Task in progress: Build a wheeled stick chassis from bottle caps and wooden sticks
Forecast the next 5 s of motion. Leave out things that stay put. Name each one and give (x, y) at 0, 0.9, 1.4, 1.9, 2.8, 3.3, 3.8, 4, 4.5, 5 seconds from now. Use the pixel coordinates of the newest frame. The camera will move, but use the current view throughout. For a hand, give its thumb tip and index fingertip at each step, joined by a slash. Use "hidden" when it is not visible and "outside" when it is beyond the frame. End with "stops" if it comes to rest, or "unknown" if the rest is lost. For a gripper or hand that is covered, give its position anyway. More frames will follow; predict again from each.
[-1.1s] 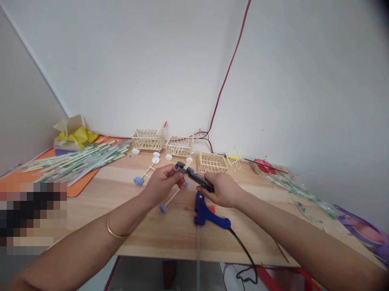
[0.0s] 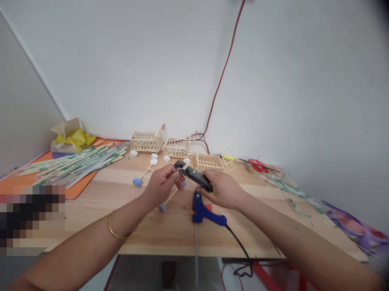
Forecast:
black cutting pliers: (194, 175) (193, 177) (192, 177) (192, 177) (201, 174) (247, 204) (249, 196) stops
short wooden stick: (184, 168) (181, 166) (180, 167) (180, 166) (177, 162) (181, 164) (192, 178) (189, 177) (190, 178) (187, 177)
short wooden stick: hidden hidden hidden hidden (179, 164) (182, 165) (193, 180) (190, 179) (190, 180) (187, 181)
left hand: (182, 172)/(181, 179) (178, 170)/(178, 177) (178, 171)/(176, 181) (177, 169)/(177, 174) (176, 167)/(174, 174) (181, 170)/(180, 173) (190, 184)/(187, 189) (189, 184)/(188, 187) (187, 185)/(189, 188) (184, 182)/(187, 186)
right hand: (198, 188)/(205, 183) (194, 190)/(199, 187) (195, 192)/(194, 188) (197, 193)/(193, 187) (203, 194)/(196, 181) (246, 215)/(250, 197) (200, 180)/(199, 184) (193, 177)/(193, 185) stops

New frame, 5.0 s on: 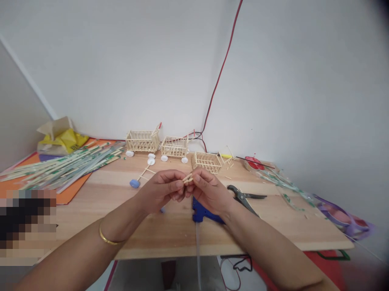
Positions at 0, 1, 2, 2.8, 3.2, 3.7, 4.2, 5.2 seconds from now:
black cutting pliers: (244, 199) (244, 199) (244, 199) (244, 199) (244, 199) (247, 200) (241, 197) (206, 196)
short wooden stick: (188, 177) (190, 177) (192, 196) (199, 195) (196, 181) (195, 179) (191, 176) (191, 180)
short wooden stick: (188, 181) hidden (193, 198) hidden hidden hidden hidden hidden
left hand: (186, 183)/(188, 187) (187, 180)/(188, 184) (191, 196)/(190, 199) (196, 191)/(196, 197) (192, 184)/(189, 194) (192, 183)/(193, 188) (190, 179)/(191, 183) (192, 183)/(192, 192)
right hand: (196, 178)/(192, 183) (203, 177)/(202, 191) (200, 197)/(201, 206) (208, 195)/(214, 205) (261, 250)/(246, 246) (251, 215)/(245, 191) (237, 207)/(230, 196) (222, 218)/(188, 206)

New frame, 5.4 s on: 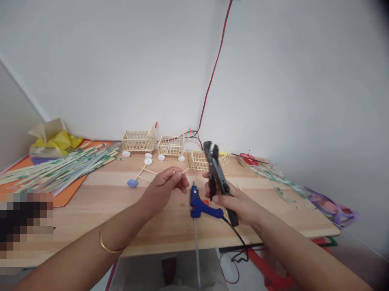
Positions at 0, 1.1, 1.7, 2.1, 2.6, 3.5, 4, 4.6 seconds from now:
black cutting pliers: (219, 176) (200, 187) (201, 187) (201, 188) (199, 185) (196, 180) (199, 173) (250, 194)
short wooden stick: (185, 171) (188, 175) (189, 176) (189, 177) (189, 175) (183, 173) (177, 169) (176, 175)
short wooden stick: hidden hidden hidden hidden hidden hidden (170, 169) (174, 177)
left hand: (183, 174)/(186, 183) (184, 179)/(186, 184) (186, 179)/(188, 184) (185, 179)/(187, 185) (184, 179)/(179, 190) (182, 177)/(179, 187) (180, 170)/(181, 175) (177, 168)/(182, 172)
right hand: (213, 202)/(205, 180) (207, 208)/(201, 191) (209, 205)/(203, 193) (209, 205)/(203, 194) (203, 198)/(207, 195) (200, 194)/(208, 189) (206, 185)/(213, 184) (247, 202)/(258, 191)

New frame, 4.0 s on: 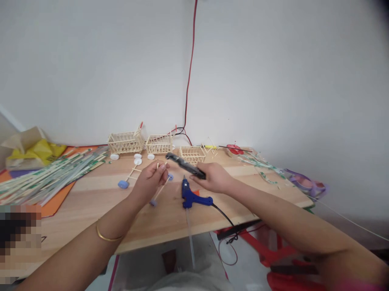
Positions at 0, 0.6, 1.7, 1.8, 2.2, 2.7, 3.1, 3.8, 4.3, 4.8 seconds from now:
black cutting pliers: (187, 167) (237, 181) (234, 175) stops
stick axle with two blue caps: (162, 190) (162, 190) (162, 190) (162, 190) (162, 190) (162, 190) (164, 186) (171, 182) (173, 190) (170, 189)
short wooden stick: (165, 165) (165, 171) (174, 177) (175, 178) (173, 174) (176, 172) (178, 173) stops
short wooden stick: (158, 166) (163, 172) (173, 178) (173, 179) hidden hidden hidden (176, 178) stops
left hand: (168, 166)/(169, 170) (166, 164)/(170, 167) (173, 171)/(174, 172) (175, 172)/(173, 174) (175, 172)/(172, 175) (159, 163)/(157, 164) (162, 187)/(158, 192) (165, 188)/(165, 191) (166, 183)/(171, 186) (143, 169)/(147, 169)
right hand: (194, 177)/(201, 176) (235, 188)/(244, 178) (174, 183)/(169, 170) (175, 184)/(169, 171) (176, 176)/(175, 175) (177, 174)/(176, 173) (178, 176)/(179, 175) (179, 177)/(177, 174) (178, 175)/(180, 172) (177, 174)/(176, 170)

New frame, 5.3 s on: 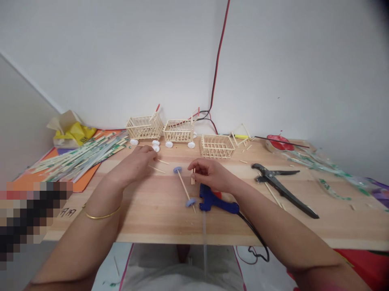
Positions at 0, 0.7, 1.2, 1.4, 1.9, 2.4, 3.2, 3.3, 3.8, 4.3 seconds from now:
short wooden stick: (193, 176) (187, 173) (190, 166) (190, 170) (190, 174) (186, 170) (182, 165) (183, 165) (191, 171) (177, 161)
short wooden stick: (192, 177) (189, 176) (192, 169) (191, 173) (191, 176) (188, 173) (184, 168) (184, 168) (191, 173) (177, 164)
left hand: (147, 168)/(158, 161) (160, 157)/(162, 149) (186, 187)/(184, 191) (181, 186)/(180, 190) (179, 181)/(184, 184) (191, 180)/(192, 169) (185, 164)/(183, 163) (185, 164)/(184, 162) (191, 173)/(191, 172) (181, 165)/(177, 166)
right hand: (193, 177)/(189, 172) (193, 172)/(194, 173) (196, 165)/(197, 166) (194, 170)/(195, 170) (197, 172)/(194, 175) (192, 176)/(190, 176) (206, 164)/(203, 166) (203, 166)/(202, 166) (194, 175)/(194, 171) (189, 188)/(181, 184)

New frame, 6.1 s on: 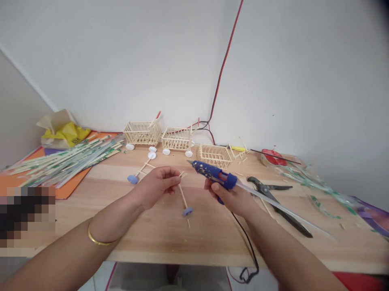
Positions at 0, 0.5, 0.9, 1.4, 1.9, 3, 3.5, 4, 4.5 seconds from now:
blue hot glue gun: (214, 175) (219, 184) (212, 185) (204, 188) stops
short wooden stick: (182, 174) (182, 173) (169, 191) (174, 229) (175, 228) (175, 190) (177, 186) stops
short wooden stick: (183, 176) (184, 176) (168, 194) (171, 231) (172, 230) (172, 197) (174, 194) stops
left hand: (185, 180)/(180, 180) (186, 178)/(180, 179) (172, 193)/(169, 197) (171, 224)/(171, 232) (172, 223)/(172, 231) (173, 191)/(172, 195) (175, 187)/(171, 192) stops
right hand: (211, 185)/(210, 189) (213, 196)/(213, 201) (209, 194)/(215, 202) (203, 196)/(214, 207) (202, 195)/(213, 205) (202, 196)/(212, 207) (202, 195)/(206, 204) (202, 195)/(202, 200) (202, 195)/(202, 201)

